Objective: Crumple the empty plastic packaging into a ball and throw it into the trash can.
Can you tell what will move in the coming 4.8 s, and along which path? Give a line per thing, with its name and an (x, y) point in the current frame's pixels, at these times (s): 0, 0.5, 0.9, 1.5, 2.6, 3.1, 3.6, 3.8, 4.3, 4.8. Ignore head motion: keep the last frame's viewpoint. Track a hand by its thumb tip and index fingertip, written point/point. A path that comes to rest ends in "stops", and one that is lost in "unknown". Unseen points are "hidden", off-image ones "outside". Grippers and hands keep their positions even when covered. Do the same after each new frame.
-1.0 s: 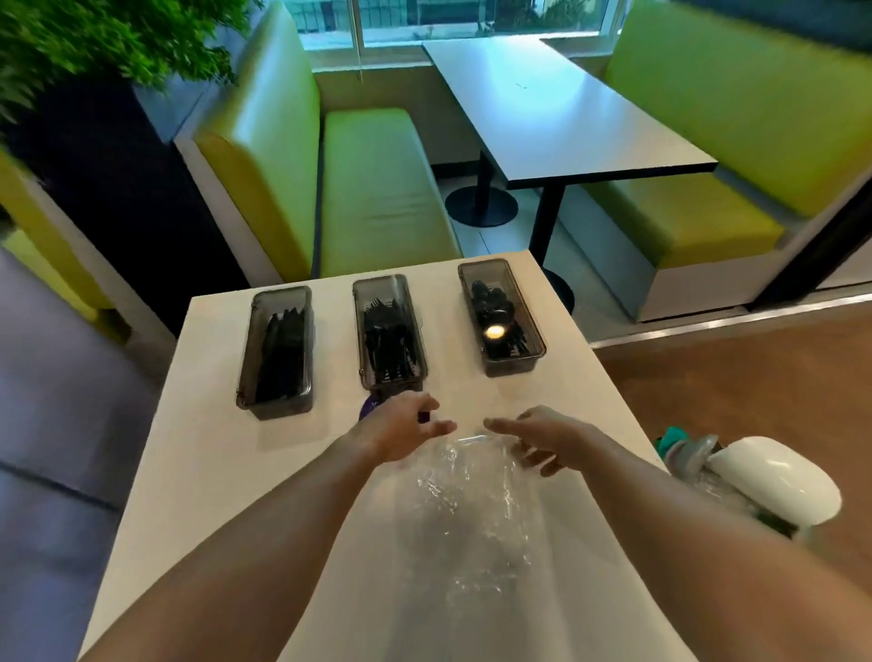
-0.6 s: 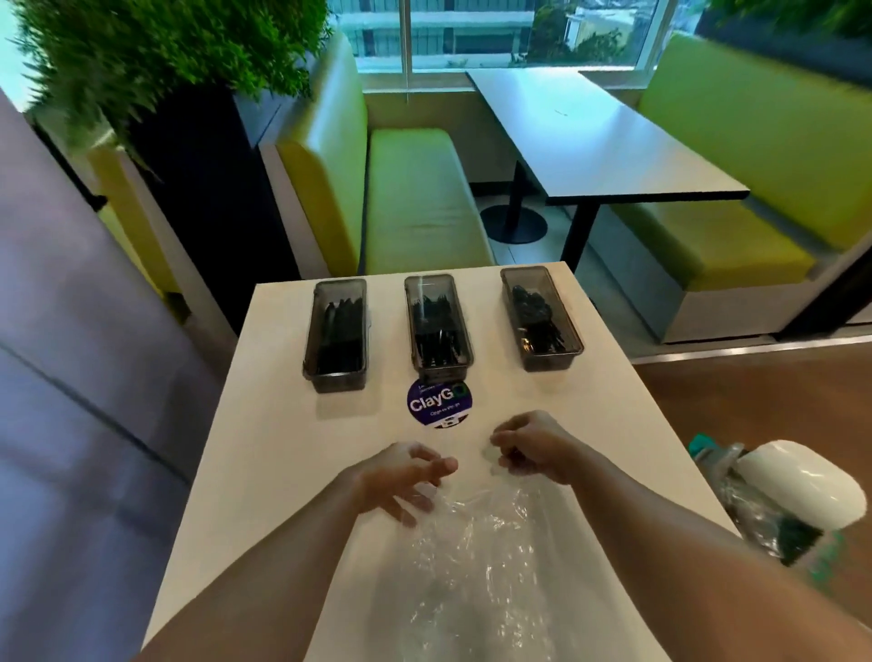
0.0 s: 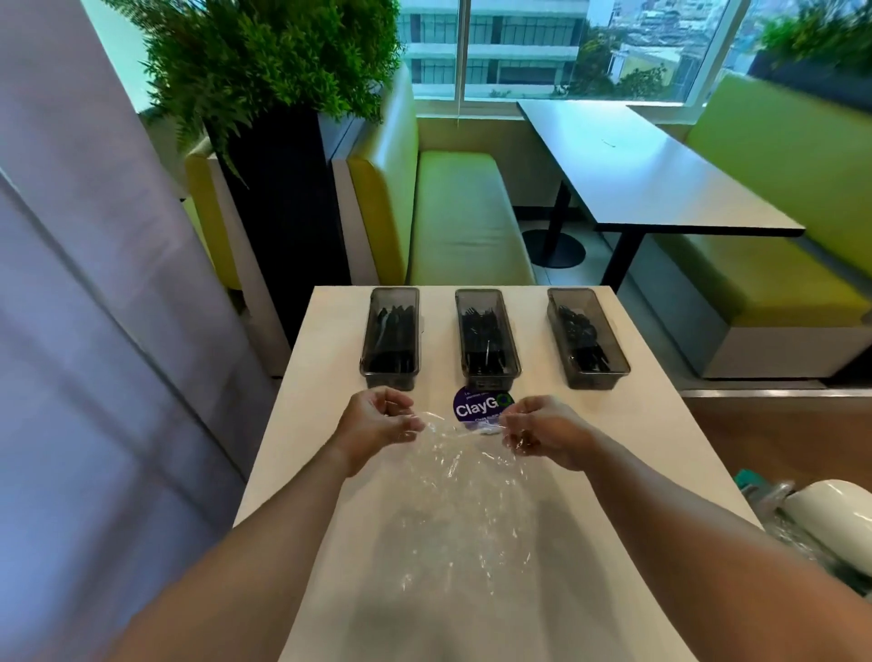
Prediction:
clear plastic packaging bag: (461, 502) (448, 438) (446, 424) (460, 416) (450, 418) (443, 397) (510, 425) (573, 434) (738, 463) (814, 549)
left hand: (422, 425)/(411, 409) (408, 402)/(401, 393) (383, 379)/(369, 367) (412, 402)/(412, 373) (430, 384)/(438, 390) (442, 378)/(448, 377) (517, 398)/(521, 391) (573, 432)/(585, 412) (733, 474)/(721, 432) (807, 554)/(810, 549)
right hand: (500, 422)/(503, 423) (502, 355)/(504, 366) (494, 390)/(508, 374) (506, 406)/(500, 373) (452, 399)/(453, 379) (452, 394)/(440, 392) (514, 420)/(503, 405) (581, 431)/(567, 416) (750, 474)/(753, 473) (835, 577)/(823, 543)

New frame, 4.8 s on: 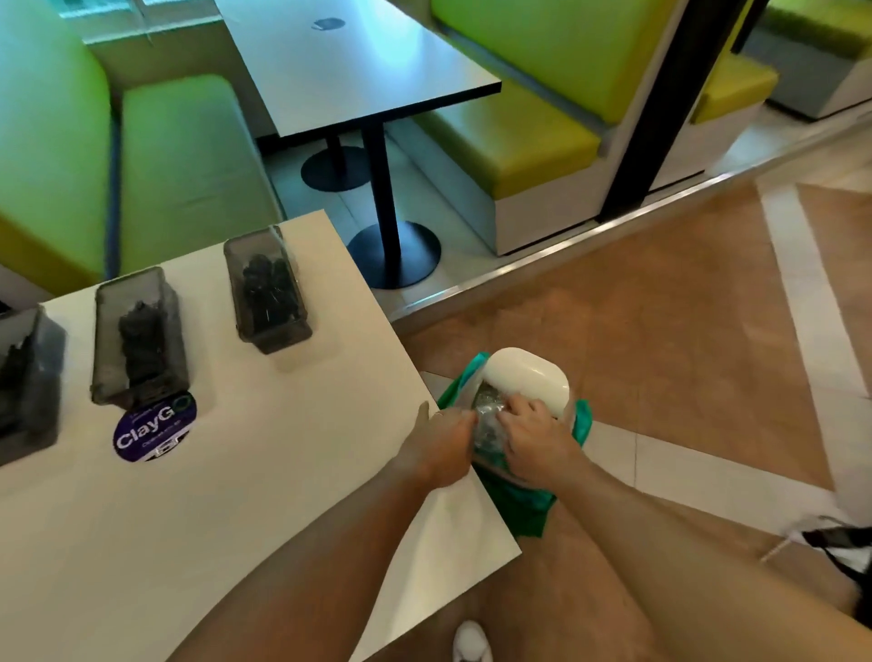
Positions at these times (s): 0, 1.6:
clear plastic packaging bag: (489, 426) (470, 415)
left hand: (472, 440)/(480, 430) (412, 440)/(404, 414)

